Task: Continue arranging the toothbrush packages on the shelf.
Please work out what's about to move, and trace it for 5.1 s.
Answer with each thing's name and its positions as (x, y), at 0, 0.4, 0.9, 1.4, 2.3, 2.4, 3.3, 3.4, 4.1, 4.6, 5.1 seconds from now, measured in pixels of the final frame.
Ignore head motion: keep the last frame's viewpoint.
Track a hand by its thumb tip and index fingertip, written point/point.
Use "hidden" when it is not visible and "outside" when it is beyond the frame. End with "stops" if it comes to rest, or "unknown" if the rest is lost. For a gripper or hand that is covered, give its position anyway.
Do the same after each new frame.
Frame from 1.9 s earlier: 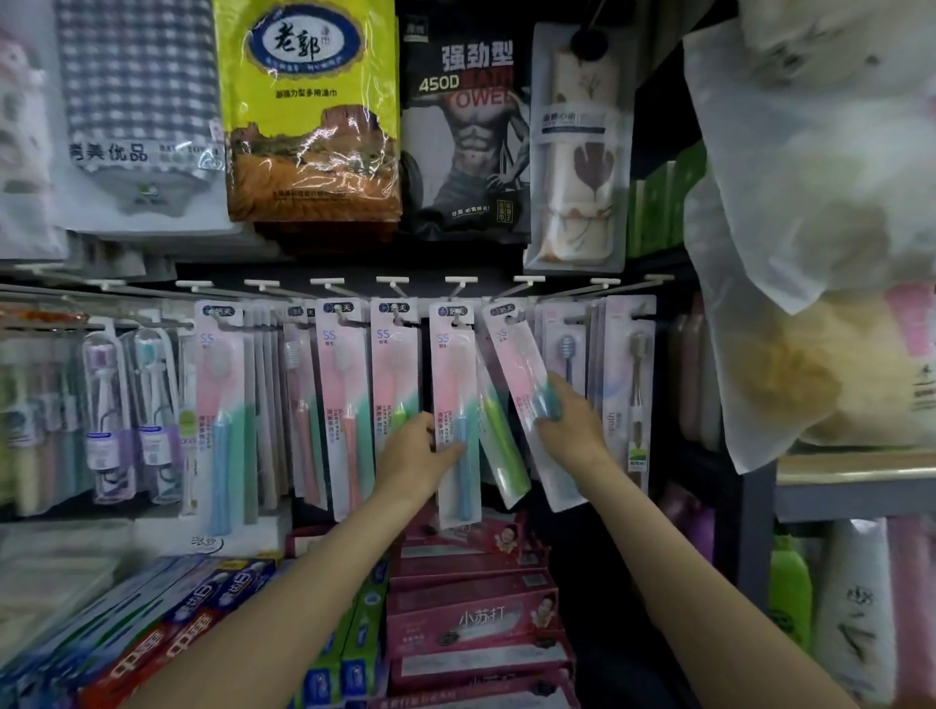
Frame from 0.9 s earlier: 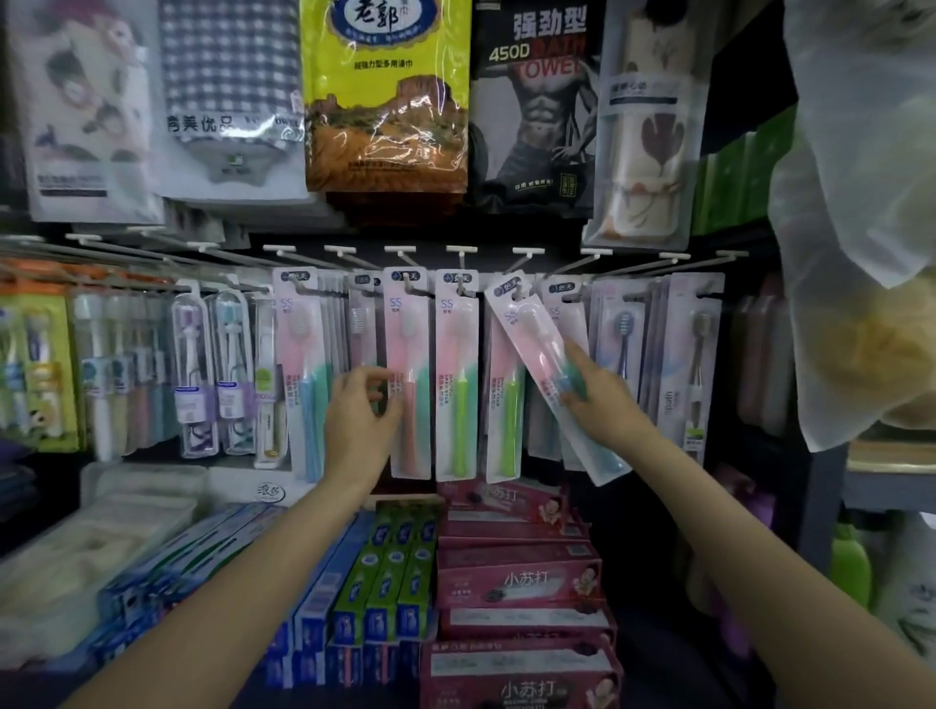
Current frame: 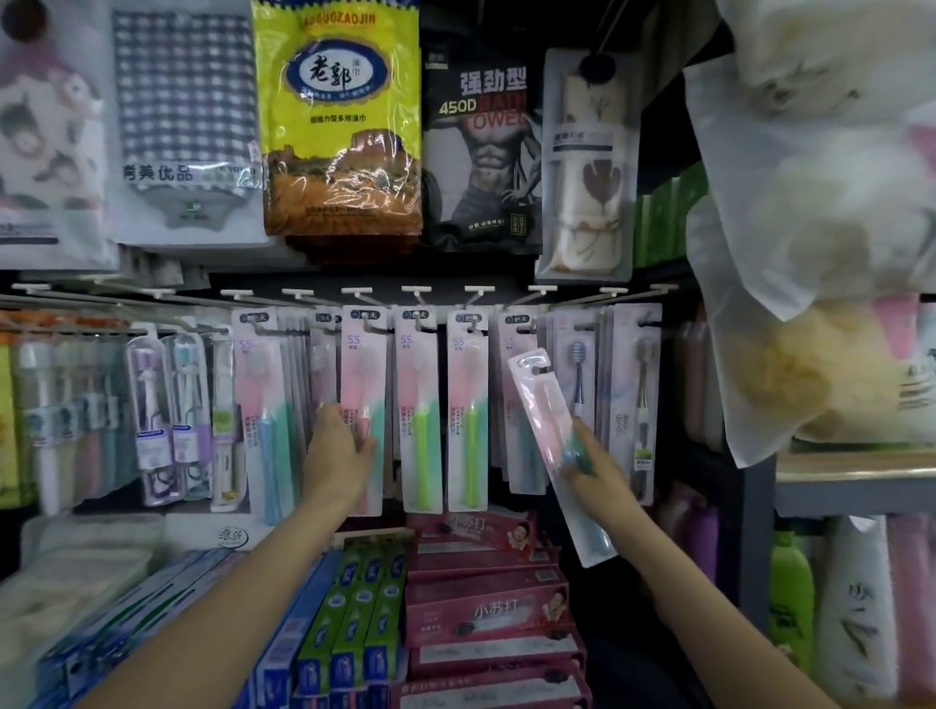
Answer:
blue toothbrush in pink card pack: (562, 456) (548, 409) (521, 405) (521, 405) (521, 405) (521, 405) (521, 405) (521, 405) hidden hidden hidden
green toothbrush in pink card pack: (468, 409) (468, 409) (466, 402) (448, 413) (440, 411) (456, 415) (555, 406) (557, 407) (529, 402) stops
orange toothbrush in clear case: hidden hidden hidden hidden (470, 409) (470, 409) (470, 409) (470, 409) (473, 409) (499, 412) (367, 459)
green-label toothbrush in clear case: hidden hidden hidden hidden hidden hidden hidden hidden hidden (472, 452) (466, 415)
left hand: (371, 432)/(352, 416) (365, 434)/(346, 411) (384, 422)/(388, 393) (455, 433)/(443, 416) (449, 455)/(448, 434) (454, 466)/(446, 465) (458, 426)/(471, 405) (457, 423)/(473, 402) (400, 453)/(422, 420) (507, 422)/(501, 410) (365, 440)/(365, 432)
right hand: (567, 459)/(565, 408) (554, 411)/(546, 371) (449, 442)/(487, 410) (403, 464)/(444, 421) (464, 436)/(482, 401) (447, 414)/(480, 374) (554, 406)/(550, 361) (556, 400)/(554, 356) (457, 455)/(481, 434) (495, 462)/(505, 436) (453, 438)/(482, 421)

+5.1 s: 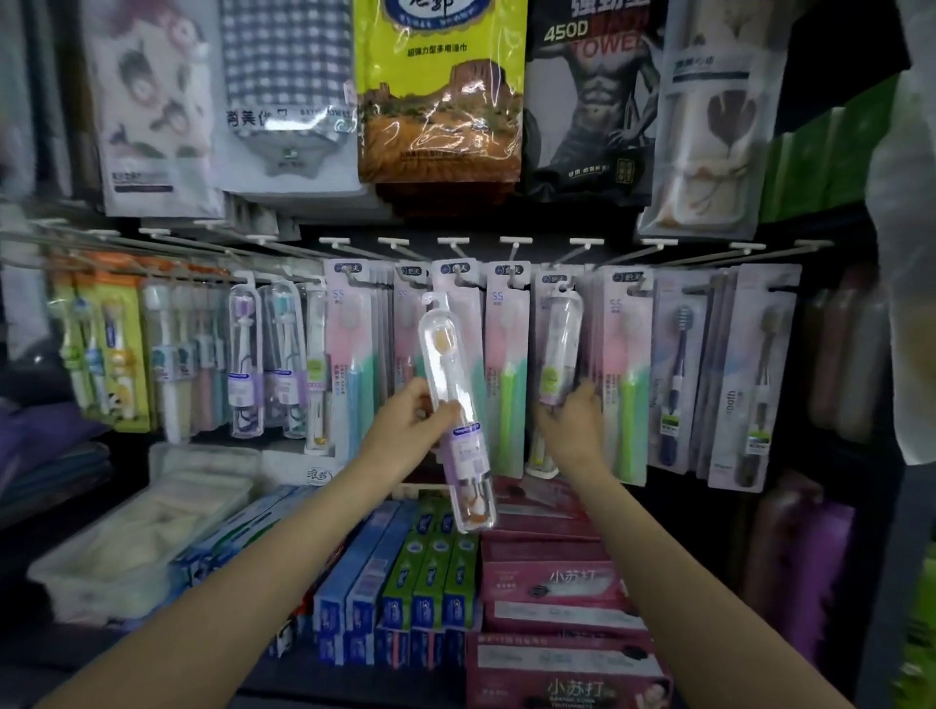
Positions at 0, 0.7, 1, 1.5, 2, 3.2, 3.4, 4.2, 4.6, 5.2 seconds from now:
orange toothbrush in clear case: (458, 417) (451, 418) (286, 431) (157, 429) (163, 427) (161, 410) (194, 402) (256, 370) (235, 364) (235, 364)
green-label toothbrush in clear case: (554, 380) (542, 361) (368, 392) (222, 386) (257, 405) (89, 338) (89, 338) (228, 357) (270, 363) (311, 370)
left hand: (457, 397)/(456, 389) (454, 401)/(453, 389) (281, 412)/(284, 397) (148, 414)/(154, 382) (156, 414)/(158, 382) (137, 393)/(151, 355) (144, 390)/(162, 344) (43, 411)/(59, 384) (108, 412)/(126, 389) (379, 406)/(390, 377)
right hand: (540, 402)/(569, 387) (530, 399)/(543, 361) (376, 414)/(372, 340) (259, 404)/(269, 332) (283, 410)/(319, 352) (141, 347)/(190, 321) (155, 353)/(198, 314) (213, 328)/(251, 289) (271, 373)/(279, 342) (504, 394)/(555, 375)

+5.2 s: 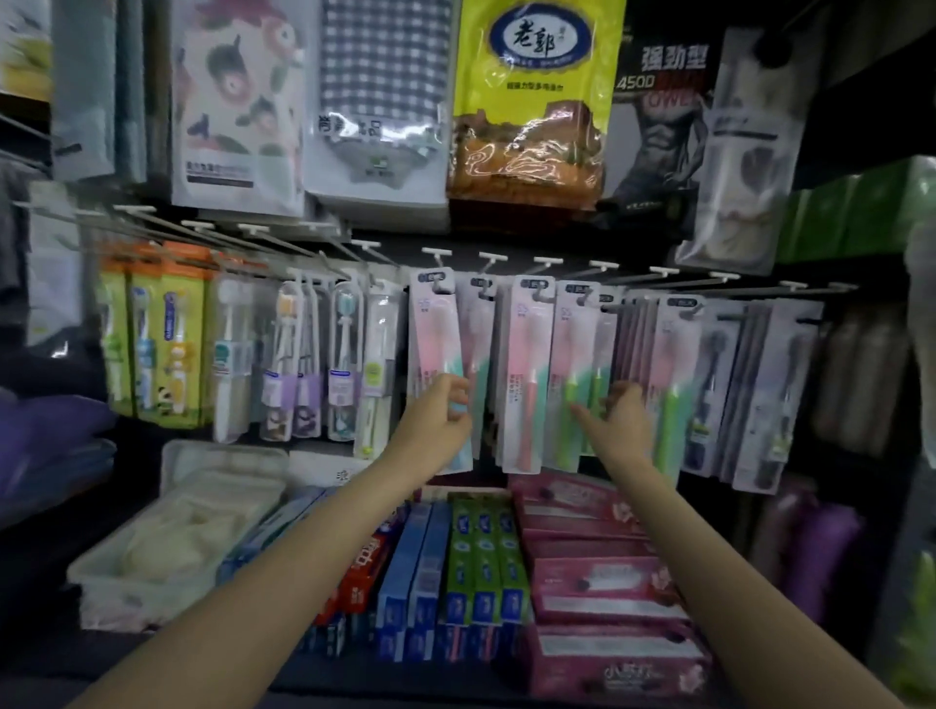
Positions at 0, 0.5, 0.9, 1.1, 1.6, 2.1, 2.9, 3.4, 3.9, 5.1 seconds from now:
green toothbrush in pink card pack: (673, 387) (673, 387) (673, 387) (673, 387) (673, 387) (673, 387) (704, 371) (717, 363) (673, 374) (615, 370)
green toothbrush in pink card pack: (570, 377) (605, 389) (602, 377) stops
green toothbrush in pink card pack: (603, 358) (603, 358) (603, 358) (603, 358) (615, 377) (688, 373) (676, 371) stops
pink toothbrush in pink card pack: (526, 374) (519, 368) (511, 368) stops
left hand: (464, 409)/(468, 383) (537, 401)/(497, 371) (519, 399)/(502, 391) (509, 399)/(495, 391) (511, 401)/(498, 396) (515, 403)/(498, 388) (511, 403)/(496, 392) (509, 402)/(497, 397) (512, 405)/(501, 405) (509, 401)/(497, 394)
right hand: (569, 402)/(610, 386) (589, 424)/(604, 381) (593, 422)/(589, 405) (598, 410)/(611, 398) (588, 422)/(607, 402) (685, 391)/(682, 382) (705, 399)/(706, 387) (717, 397)/(724, 382) (689, 414)/(689, 373) (569, 412)/(612, 405)

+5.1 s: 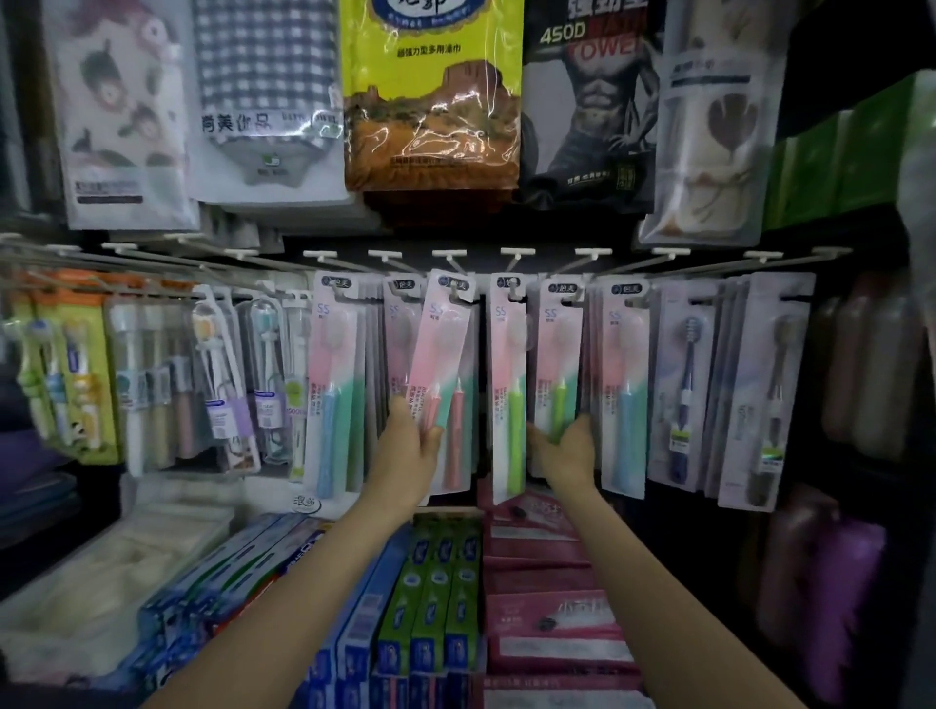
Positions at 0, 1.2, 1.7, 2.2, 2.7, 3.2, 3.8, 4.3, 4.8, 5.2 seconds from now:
green toothbrush in pink card pack: (557, 373) (578, 397) (549, 417) (568, 391) (550, 355) (550, 355) (550, 355) (550, 355) hidden hidden
green toothbrush in pink card pack: (509, 387) (509, 387) (509, 387) (509, 387) (509, 387) (533, 378) (567, 374) (589, 399) (538, 379) (549, 387)
dark toothbrush in white card pack: hidden hidden hidden hidden hidden (485, 397) (485, 397) (485, 397) (485, 397) (483, 376)
right hand: (526, 422)/(582, 410) (597, 471)/(625, 451) (599, 472)/(603, 452) (603, 466)/(599, 454) (518, 427)/(547, 406) (565, 430)/(573, 372) (632, 418)/(604, 362) (620, 435)/(618, 375) (551, 424)/(565, 396) (479, 433)/(518, 409)

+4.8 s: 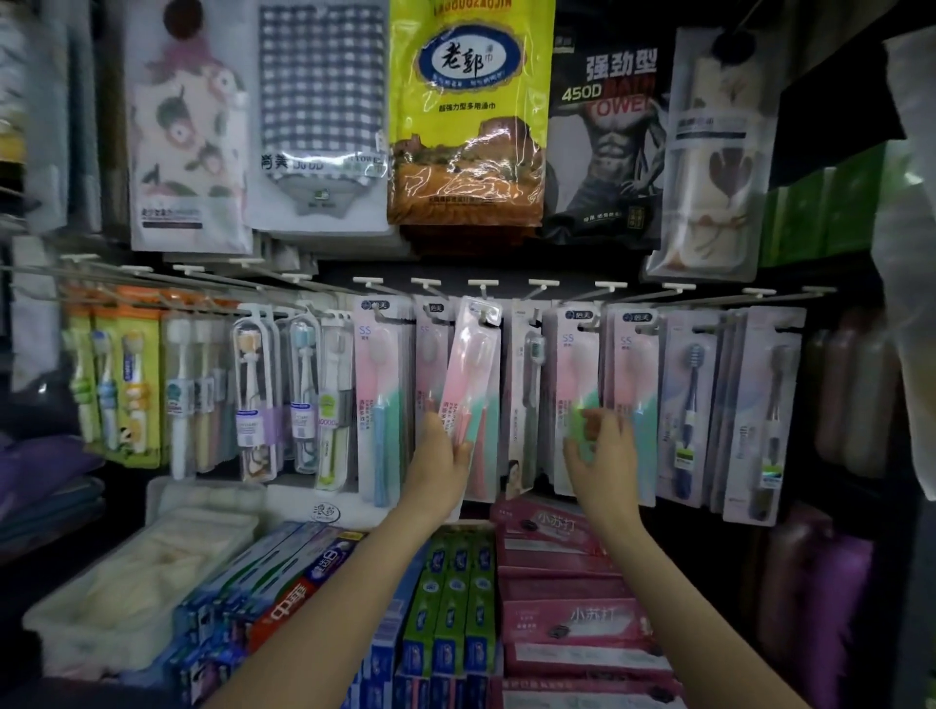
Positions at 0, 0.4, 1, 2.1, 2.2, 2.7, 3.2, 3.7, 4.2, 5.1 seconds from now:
pink toothbrush in pink card pack: (468, 398) (462, 395) (471, 399) (474, 398) (476, 400) (483, 403) (484, 406) (498, 415) (534, 350) (544, 433)
pink toothbrush in pink card pack: (490, 441) (490, 441) (490, 441) (490, 441) (490, 441) (490, 441) (490, 441) (490, 441) (490, 441) (465, 400)
dark toothbrush in white card pack: (526, 398) (518, 393) (555, 411) (574, 390) (576, 395) (674, 419) (643, 412) (626, 395) stops
left hand: (467, 433)/(453, 425) (459, 432)/(447, 421) (469, 433)/(450, 415) (468, 434)/(453, 428) (470, 434)/(455, 429) (476, 434)/(462, 428) (477, 433)/(459, 428) (496, 488)/(491, 489) (468, 435)/(442, 401) (450, 427)/(446, 436)
right hand: (568, 439)/(580, 414) (500, 447)/(535, 425) (565, 444)/(563, 419) (615, 421)/(595, 367) (624, 423)/(593, 369) (688, 447)/(694, 426) (660, 456)/(677, 437) (490, 420)/(503, 398) (575, 370)/(568, 329) (563, 459)/(566, 423)

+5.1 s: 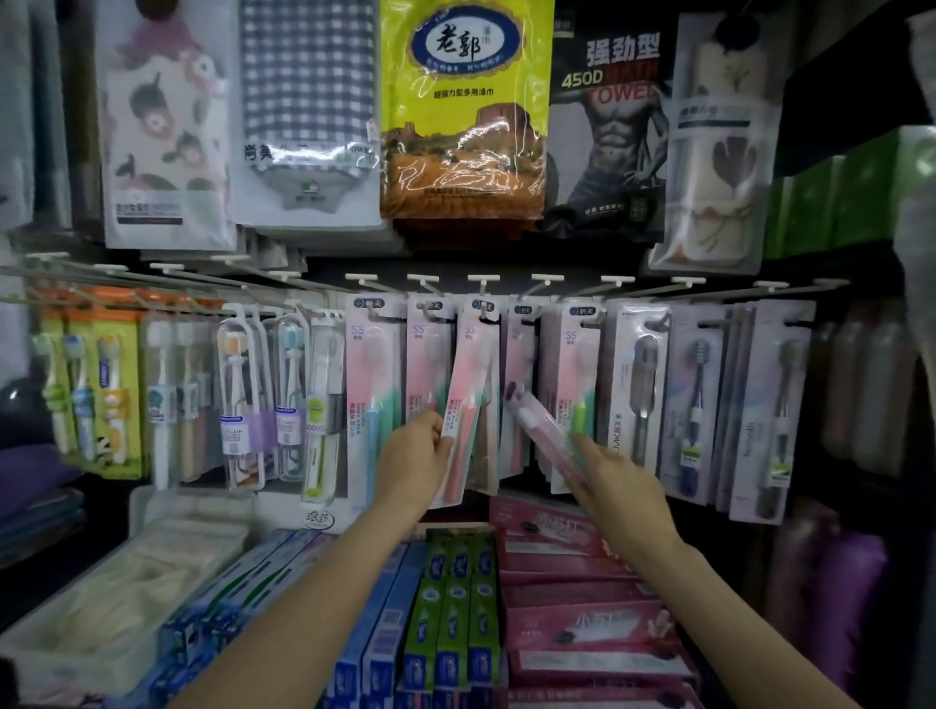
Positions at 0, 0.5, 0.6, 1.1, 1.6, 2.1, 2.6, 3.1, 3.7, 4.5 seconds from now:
pink toothbrush in pink card pack: (550, 436) (568, 410) (563, 413) (567, 402) (551, 404) (515, 367) (515, 367) (515, 367) hidden hidden
pink toothbrush in pink card pack: (465, 402) (465, 406) (465, 403) (463, 406) (463, 404) (458, 413) (464, 404) (504, 392) (513, 388) (512, 380)
pink toothbrush in pink card pack: (427, 365) (427, 365) (427, 365) (427, 365) (427, 365) (427, 365) (427, 365) (427, 365) (427, 365) (443, 385)
blue toothbrush in pink card pack: (373, 395) (373, 395) (373, 395) (373, 395) (373, 395) (373, 395) (380, 404) (368, 405) (361, 408) (346, 408)
left hand: (448, 429)/(443, 438) (447, 431)/(441, 435) (445, 431)/(441, 437) (445, 433)/(441, 437) (443, 435)/(438, 445) (399, 413)/(407, 407) (371, 414)/(362, 412) (365, 418)/(359, 418) (358, 418)/(351, 416) (361, 419)/(358, 423)
right hand: (566, 461)/(568, 422) (609, 437)/(601, 407) (589, 440)/(593, 408) (559, 390)/(567, 370) (553, 444)/(556, 406) (494, 406)/(497, 374) (445, 411)/(462, 396) (527, 414)/(522, 377) (494, 402)/(512, 369) (483, 415)/(483, 367)

